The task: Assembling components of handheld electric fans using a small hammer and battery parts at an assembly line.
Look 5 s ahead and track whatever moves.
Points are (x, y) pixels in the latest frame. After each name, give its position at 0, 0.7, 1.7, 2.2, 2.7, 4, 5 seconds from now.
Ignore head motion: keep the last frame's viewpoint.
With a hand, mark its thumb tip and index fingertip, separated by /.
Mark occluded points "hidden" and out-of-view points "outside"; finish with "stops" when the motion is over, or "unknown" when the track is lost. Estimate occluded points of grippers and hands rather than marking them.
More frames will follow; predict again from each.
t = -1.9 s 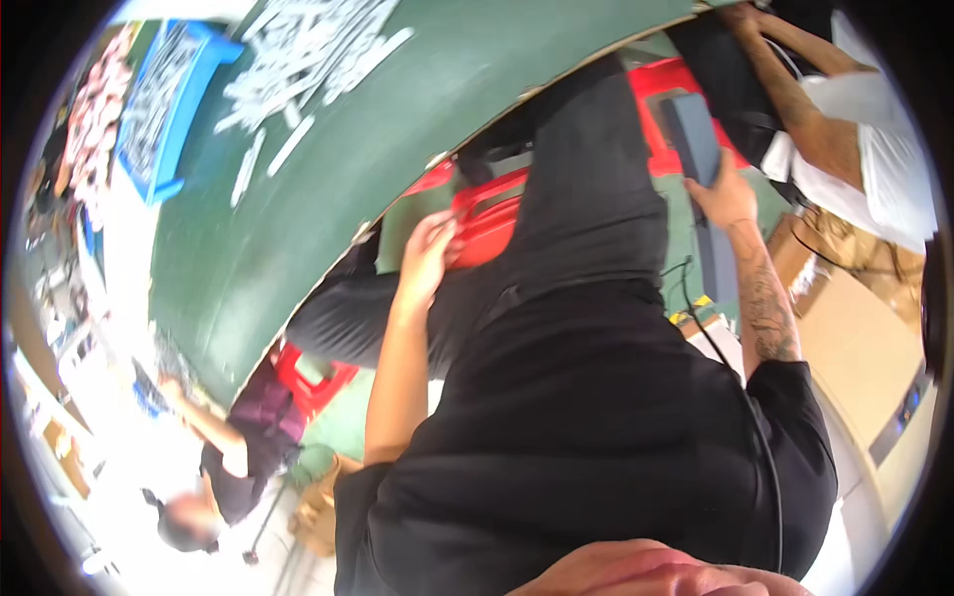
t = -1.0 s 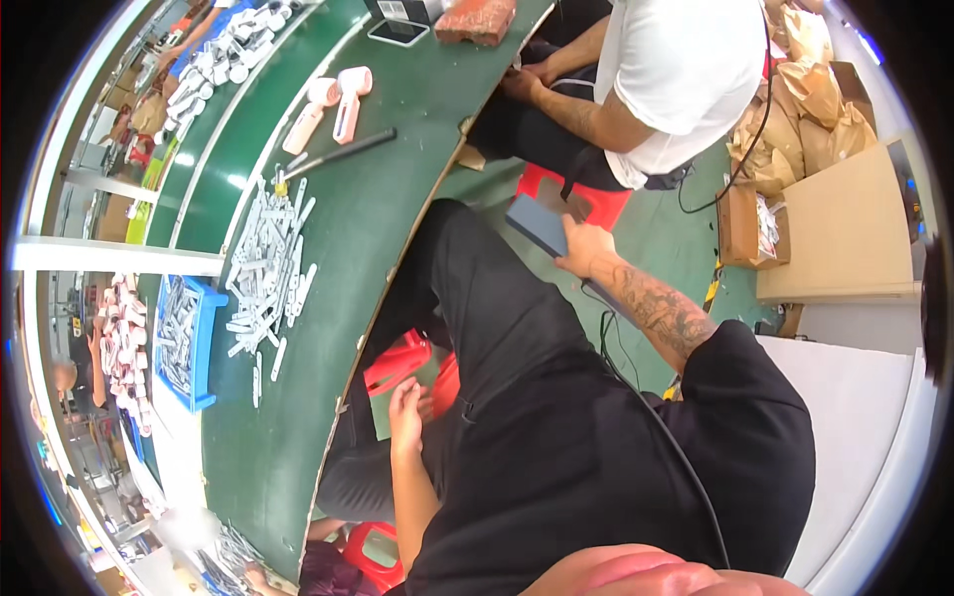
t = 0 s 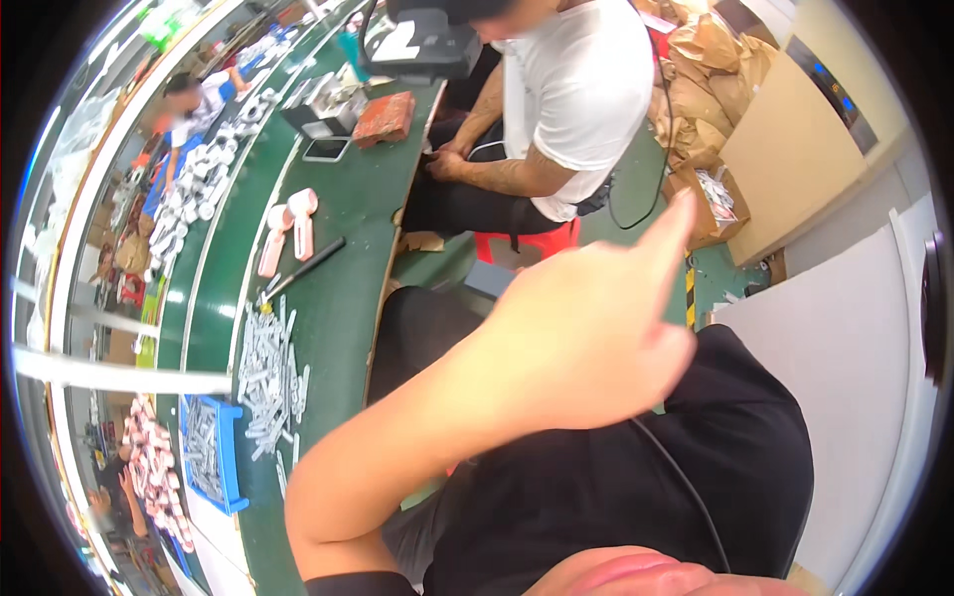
long dark gray bar device: (492, 280) (482, 298) (507, 367) (509, 367) (482, 375) (509, 378) (481, 379)
left hand: (651, 325)/(660, 201) (759, 253)/(744, 137) (424, 403)/(411, 395) (415, 399)/(417, 389) (387, 401)/(415, 395) (414, 423)/(417, 404) (412, 425)/(422, 405)
right hand: (521, 308)/(516, 272) (522, 304)/(527, 279) (506, 186)/(498, 177) (664, 51)/(659, 50) (407, 306)/(400, 288) (462, 246)/(457, 233) (456, 326)/(454, 313)

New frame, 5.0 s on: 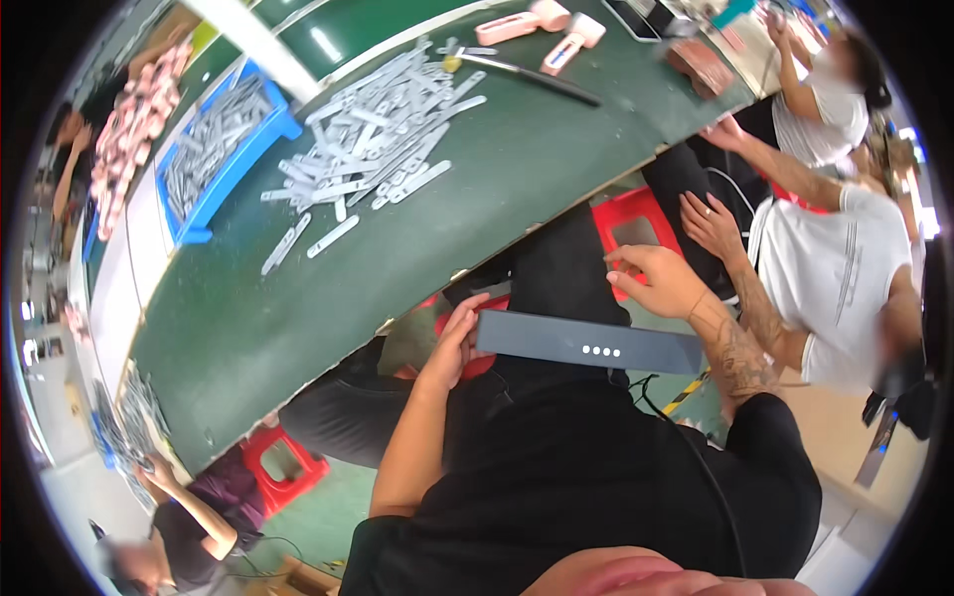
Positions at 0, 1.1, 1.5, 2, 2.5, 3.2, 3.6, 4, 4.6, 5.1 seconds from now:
long dark gray bar device: (589, 343) (563, 343) stops
small yellow-tipped hammer: (522, 74) (536, 51) (592, 13) (530, 115) (496, 133) (461, 144) (458, 143) (501, 185) (509, 202) (534, 8)
pink handheld fan: (572, 43) (572, 43) (566, 60) (513, 184) (480, 205) (459, 196) (460, 197) (453, 207) (459, 203) (449, 197)
gray plastic cover strip: hidden hidden hidden hidden hidden (443, 208) (444, 208) (431, 224) (435, 222) (424, 217)
left hand: (470, 310)/(487, 297) (322, 291)/(319, 289) (324, 290)/(319, 289) (405, 223)/(397, 211) (362, 218)/(361, 218) (440, 216)/(438, 209) (441, 218)/(443, 206) (442, 223)/(435, 215) (453, 219)/(443, 215) (421, 236)/(405, 221)
right hand: (609, 281)/(609, 265) (544, 78)/(565, 63) (578, 41)/(592, 32) (532, 164)/(542, 138) (504, 189)/(516, 157) (463, 199)/(484, 161) (461, 200)/(482, 160) (554, 214)/(531, 185) (565, 231)/(542, 200) (538, 33)/(549, 27)

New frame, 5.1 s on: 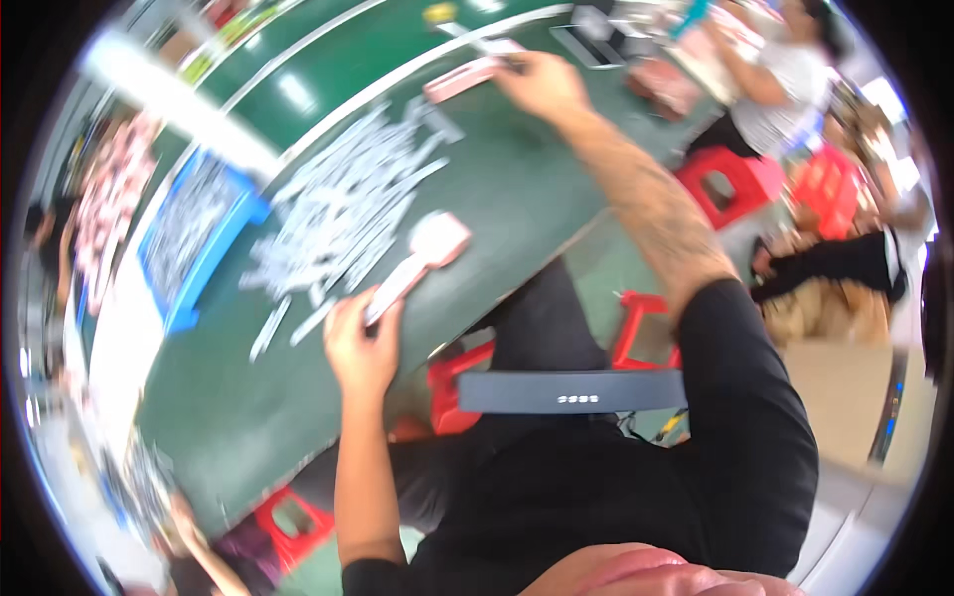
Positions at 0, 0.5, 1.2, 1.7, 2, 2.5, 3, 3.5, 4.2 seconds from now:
small yellow-tipped hammer: (484, 45) (478, 34) (505, 92) (445, 247) (419, 243) (382, 247) (402, 239) (398, 238) (408, 234)
pink handheld fan: (416, 265) (388, 256) (371, 241) (392, 229) stops
pink handheld fan: (471, 74) (451, 71) (483, 154) (434, 321) (410, 324) (395, 321) (410, 317) (401, 321) (400, 320)
gray plastic cover strip: (394, 289) (369, 275) (354, 264) (372, 251) stops
gray plastic cover strip: (312, 322) (312, 322) (312, 322) (312, 322) (312, 302) (315, 358) (359, 333) (361, 357) (377, 379)
left hand: (394, 305)/(376, 291) (364, 294)/(347, 279) (351, 278)/(328, 268) (279, 332)/(272, 330) (330, 312)/(311, 310) (291, 367)/(290, 349) (358, 334)/(358, 316) (367, 362)/(360, 347) (382, 366)/(380, 339)
right hand: (491, 72)/(502, 63) (473, 49)/(503, 35) (496, 132)/(510, 119) (459, 284)/(470, 247) (430, 291)/(448, 245) (402, 305)/(417, 261) (416, 298)/(435, 251) (412, 296)/(432, 251) (415, 289)/(432, 253)

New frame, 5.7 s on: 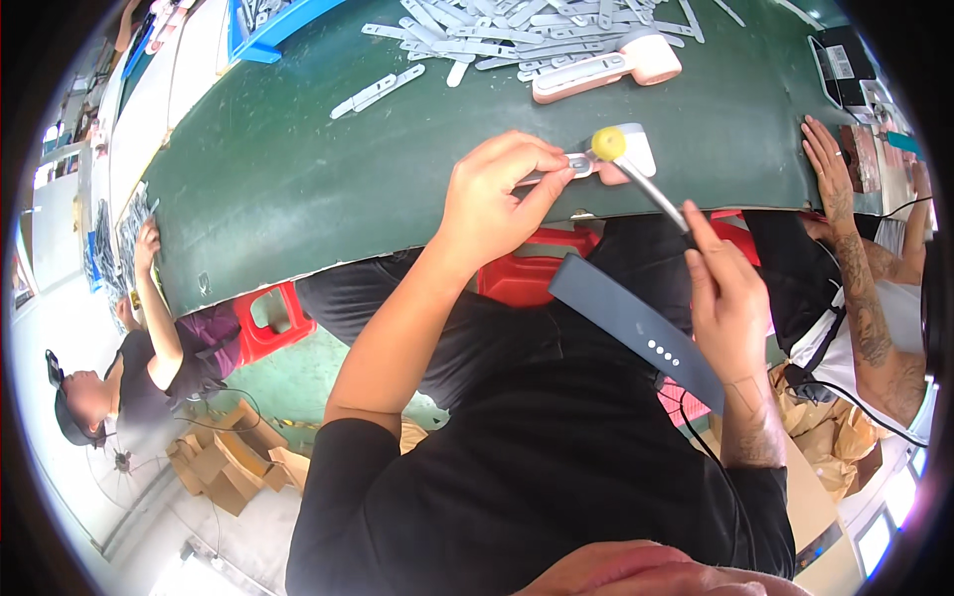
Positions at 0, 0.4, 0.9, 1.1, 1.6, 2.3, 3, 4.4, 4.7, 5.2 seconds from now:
long dark gray bar device: (638, 329) (638, 329) (638, 329) (638, 329) (638, 329) (638, 329) (638, 329) (638, 329) (603, 304) (705, 305)
small yellow-tipped hammer: (659, 200) (720, 172) (720, 168) (721, 160) (708, 177) (627, 198) (679, 165) (739, 101) (739, 113) (739, 113)
pink handheld fan: (605, 72) (605, 72) (614, 62) (620, 74) (606, 102) (598, 109) (602, 109) (407, 146) (219, 205) (213, 177)
pink handheld fan: (592, 162) (573, 163) (635, 109) (643, 111) (617, 134) (613, 142) (619, 140) (441, 165) (240, 202) (228, 174)
gray plastic cover strip: (578, 76) (578, 76) (591, 67) (601, 81) (584, 109) (578, 114) (585, 116) (388, 182) hidden hidden
gray plastic cover strip: (558, 170) (538, 170) (609, 111) (619, 112) (594, 133) (597, 140) (600, 138) (404, 193) (235, 228) (223, 203)
left hand: (564, 172)/(559, 165) (528, 191)/(514, 158) (605, 134)/(571, 46) (614, 132)/(589, 71) (582, 155)/(562, 65) (591, 159)/(549, 61) (589, 159)/(552, 61) (410, 194)/(374, 157) (243, 220)/(218, 214) (239, 196)/(210, 190)
right hand: (696, 255)/(689, 204) (718, 224)/(723, 189) (716, 223)/(716, 193) (721, 222)/(727, 189) (710, 254)/(712, 199) (671, 256)/(659, 200) (696, 230)/(694, 173) (746, 148)/(757, 122) (596, 306)/(596, 247) (681, 312)/(738, 259)

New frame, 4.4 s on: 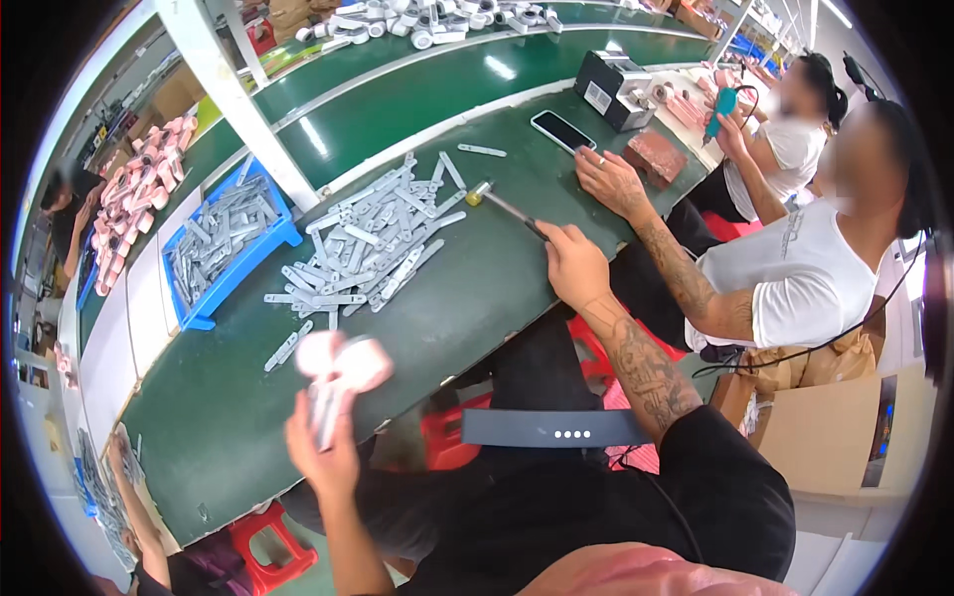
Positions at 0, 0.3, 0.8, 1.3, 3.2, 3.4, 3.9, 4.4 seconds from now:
long dark gray bar device: (555, 428) (500, 432) (586, 381) (639, 416) (632, 387) stops
pink handheld fan: (319, 381) (202, 447) (189, 424) (186, 428) (169, 435) (187, 437) (178, 437) (135, 433)
pink handheld fan: (344, 387) (217, 444) (199, 422) (196, 425) (179, 432) (199, 433) (188, 437) (146, 439)
gray plastic cover strip: (331, 414) (219, 465) (202, 446) (199, 448) (184, 457) (203, 455) (193, 459) hidden
left hand: (335, 414)/(302, 395) (223, 458)/(202, 455) (213, 440)/(188, 435) (211, 442)/(183, 444) (197, 454)/(170, 455) (212, 451)/(185, 451) (209, 453)/(177, 457) (201, 457)/(169, 469)
right hand: (548, 251)/(544, 226) (497, 435)/(471, 396) (576, 399)/(588, 332) (625, 409)/(646, 359) (647, 386)/(647, 382) (575, 367)/(565, 359) (555, 396)/(556, 390) (564, 410)/(568, 403)

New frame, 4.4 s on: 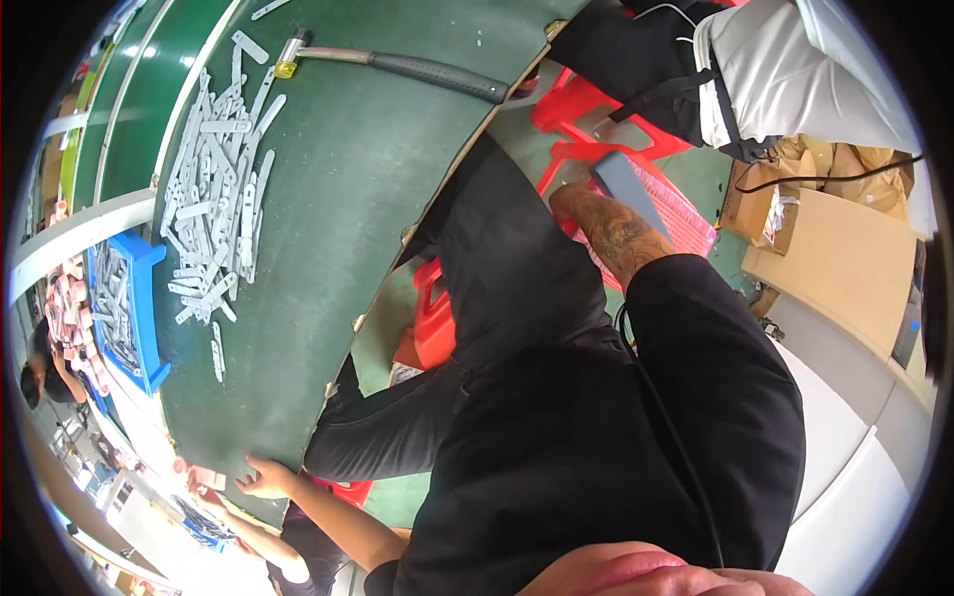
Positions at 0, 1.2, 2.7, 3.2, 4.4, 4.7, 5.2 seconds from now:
small yellow-tipped hammer: (391, 64) (398, 10) (412, 18) stops
gray plastic cover strip: hidden (223, 325) (182, 246) (183, 254) (206, 241) stops
left hand: (244, 452)/(232, 479) (244, 347)/(230, 347) (198, 267)/(179, 254) (208, 257)/(197, 248) stops
right hand: (563, 228)/(567, 216) (434, 17)/(454, 2) (418, 11)/(458, 11) stops

